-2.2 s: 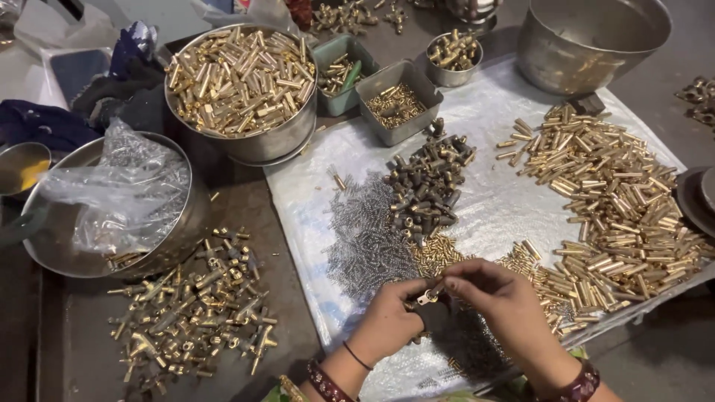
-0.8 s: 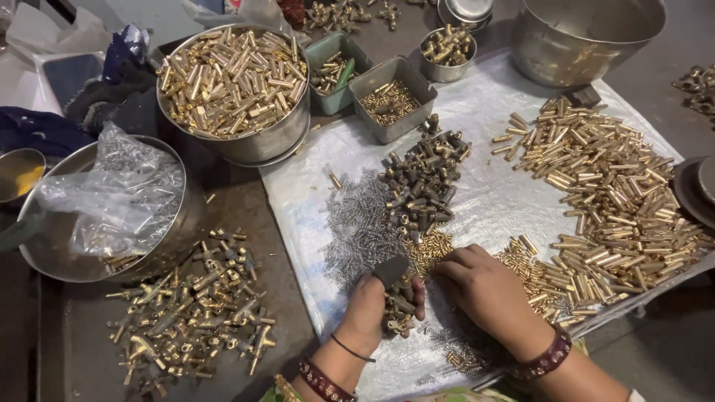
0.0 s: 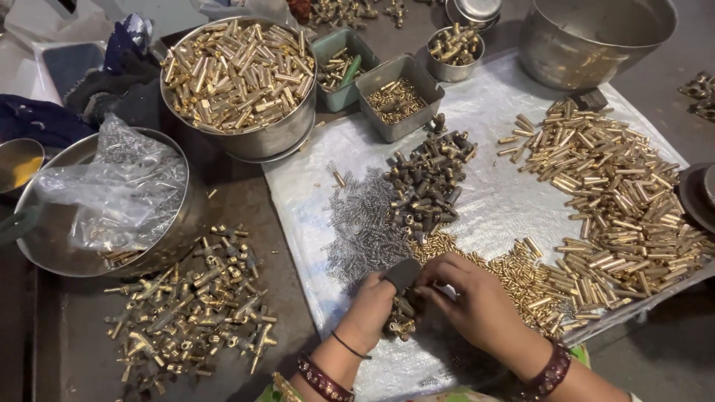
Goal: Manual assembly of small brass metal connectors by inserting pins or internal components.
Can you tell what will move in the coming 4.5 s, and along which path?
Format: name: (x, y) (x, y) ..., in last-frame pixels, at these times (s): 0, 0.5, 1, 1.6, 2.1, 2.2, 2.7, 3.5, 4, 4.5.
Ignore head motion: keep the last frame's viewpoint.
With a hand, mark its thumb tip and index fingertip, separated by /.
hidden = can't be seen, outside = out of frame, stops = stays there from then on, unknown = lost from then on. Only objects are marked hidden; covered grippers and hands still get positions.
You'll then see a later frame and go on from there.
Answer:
dark brass connector body: hidden hidden (455, 207) (409, 292) (415, 303) (413, 302) (420, 299) (424, 305) (411, 307) (400, 297)
left hand: (402, 270)/(417, 279) (275, 273)/(284, 256) (384, 314)/(403, 281) (407, 309)/(414, 289) (414, 323)/(428, 297) (414, 324)/(428, 300) (440, 312)/(447, 302) (433, 325)/(434, 313) (415, 289)/(429, 306) (394, 259)/(413, 299)
right hand: (421, 294)/(427, 283) (458, 263)/(461, 253) (462, 220)/(464, 196) (441, 295)/(437, 278) (434, 300)/(428, 291) (433, 301)/(430, 293) (532, 251)/(538, 243) (444, 293)/(435, 286) (461, 284)/(455, 269) (440, 301)/(435, 285)

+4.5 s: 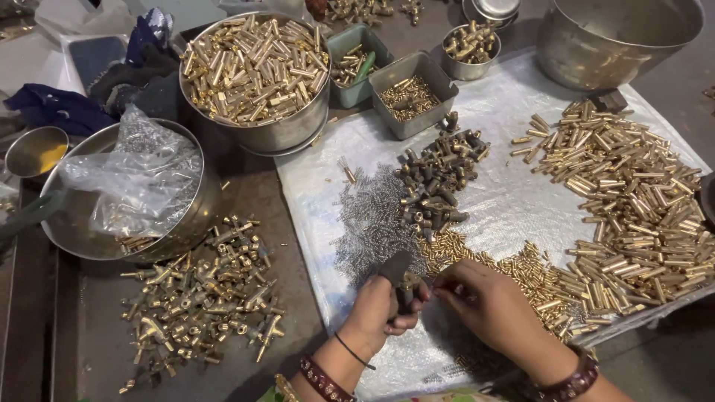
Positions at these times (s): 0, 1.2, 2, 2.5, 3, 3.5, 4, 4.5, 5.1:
dark brass connector body: hidden (471, 194) (426, 294) (422, 299) (429, 296) (425, 294) (423, 300) (413, 312) (405, 294)
left hand: (401, 255)/(419, 296) (421, 303)/(442, 302) (433, 307)/(437, 285) (426, 324)/(439, 301) (430, 318)/(451, 299) (425, 313)/(441, 293) (427, 319)/(439, 303) (428, 288)/(434, 306) (397, 251)/(419, 293)
right hand: (446, 299)/(442, 283) (478, 204)/(479, 194) (463, 298)/(470, 283) (440, 308)/(439, 298) (589, 242)/(592, 232) (467, 268)/(456, 252) (444, 296)/(437, 265) (489, 216)/(482, 201) (456, 249)/(451, 237)

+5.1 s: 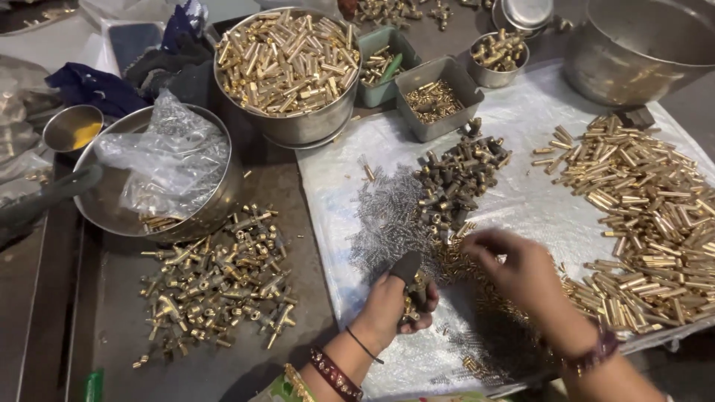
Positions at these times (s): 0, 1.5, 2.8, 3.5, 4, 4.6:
dark brass connector body: hidden (431, 275) (420, 291) (435, 294) (432, 296) (427, 302)
left hand: (411, 252)/(430, 296) (432, 294)/(436, 269) (444, 304)/(457, 298) (433, 312)/(453, 298) (446, 321)/(446, 319) (431, 282)/(443, 302)
right hand: (470, 255)/(465, 242) (444, 275)/(445, 254) (473, 239)/(483, 224) (454, 285)/(447, 278) (448, 301)/(440, 288) (497, 223)/(494, 213)

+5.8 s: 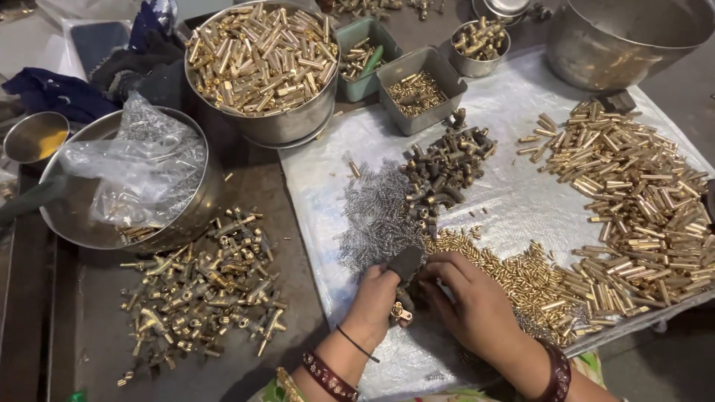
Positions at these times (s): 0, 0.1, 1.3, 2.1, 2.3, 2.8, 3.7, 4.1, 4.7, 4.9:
dark brass connector body: hidden hidden hidden (217, 248) (218, 244) (436, 314) (420, 291) (424, 296) (417, 308) (415, 305)
left hand: (406, 258)/(415, 274) (405, 260)/(416, 275) (409, 273)/(428, 260) (225, 265)/(216, 235) (231, 266)/(223, 240) (433, 325)/(445, 299) (425, 310)/(441, 290) (423, 317)/(441, 291) (428, 290)/(438, 306) (423, 283)/(433, 303)
right hand: (427, 289)/(426, 275) (426, 292)/(426, 278) (544, 222)/(545, 211) (539, 266)/(538, 255) (540, 263)/(540, 254) (457, 320)/(452, 309) (573, 240)/(578, 230) (451, 282)/(442, 268) (481, 214)/(481, 204) (466, 216)/(472, 212)

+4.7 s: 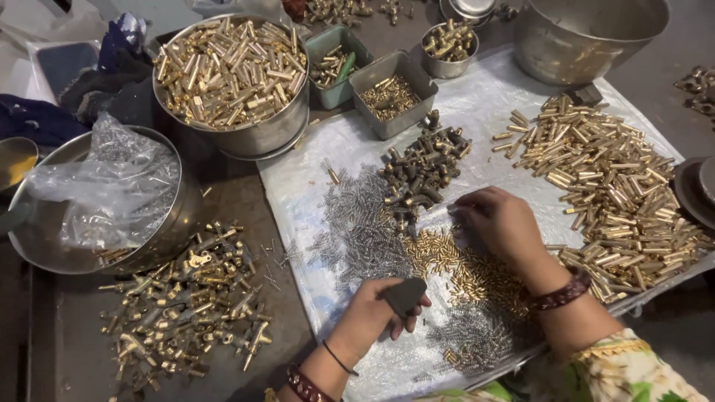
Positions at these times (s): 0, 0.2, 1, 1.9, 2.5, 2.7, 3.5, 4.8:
dark brass connector body: (402, 309) (400, 306) (388, 297) hidden hidden hidden hidden hidden
left hand: (412, 291)/(423, 306) (407, 284)/(418, 303) (382, 263)/(396, 282) (400, 293)/(411, 272) (424, 307)/(421, 285) (412, 309)/(418, 284) (411, 304)/(417, 289) (408, 310)/(422, 296)
right hand: (460, 212)/(460, 203) (447, 215)/(452, 210) (407, 290)/(404, 279) (415, 232)/(425, 221) (417, 255)/(419, 243) (429, 253)/(427, 237) (521, 242)/(523, 225) (415, 284)/(409, 277)

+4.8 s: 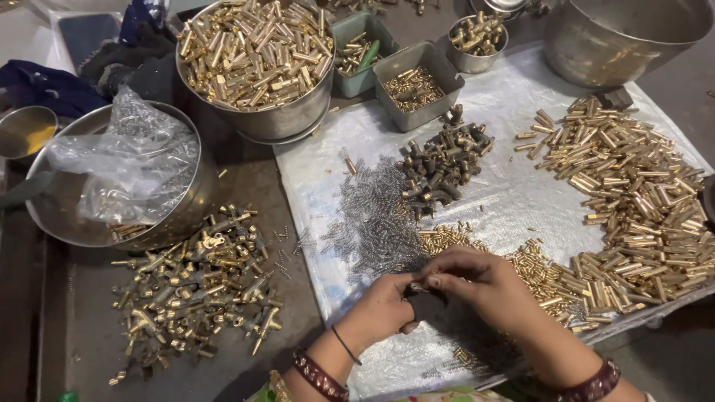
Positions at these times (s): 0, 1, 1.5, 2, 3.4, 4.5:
dark brass connector body: (417, 288) (406, 294) (405, 298) (405, 315) hidden hidden
dark brass connector body: hidden hidden hidden (444, 185) (419, 270) (422, 280)
left hand: (423, 306)/(438, 292) (408, 257)/(426, 290) (406, 263)/(419, 282) (422, 280)/(419, 317) (420, 293)/(434, 272) (433, 294)/(442, 279)
right hand: (434, 280)/(428, 273) (469, 240)/(462, 228) (422, 288)/(423, 274) (450, 195)/(448, 176) (449, 277)/(442, 264) (457, 267)/(458, 257)

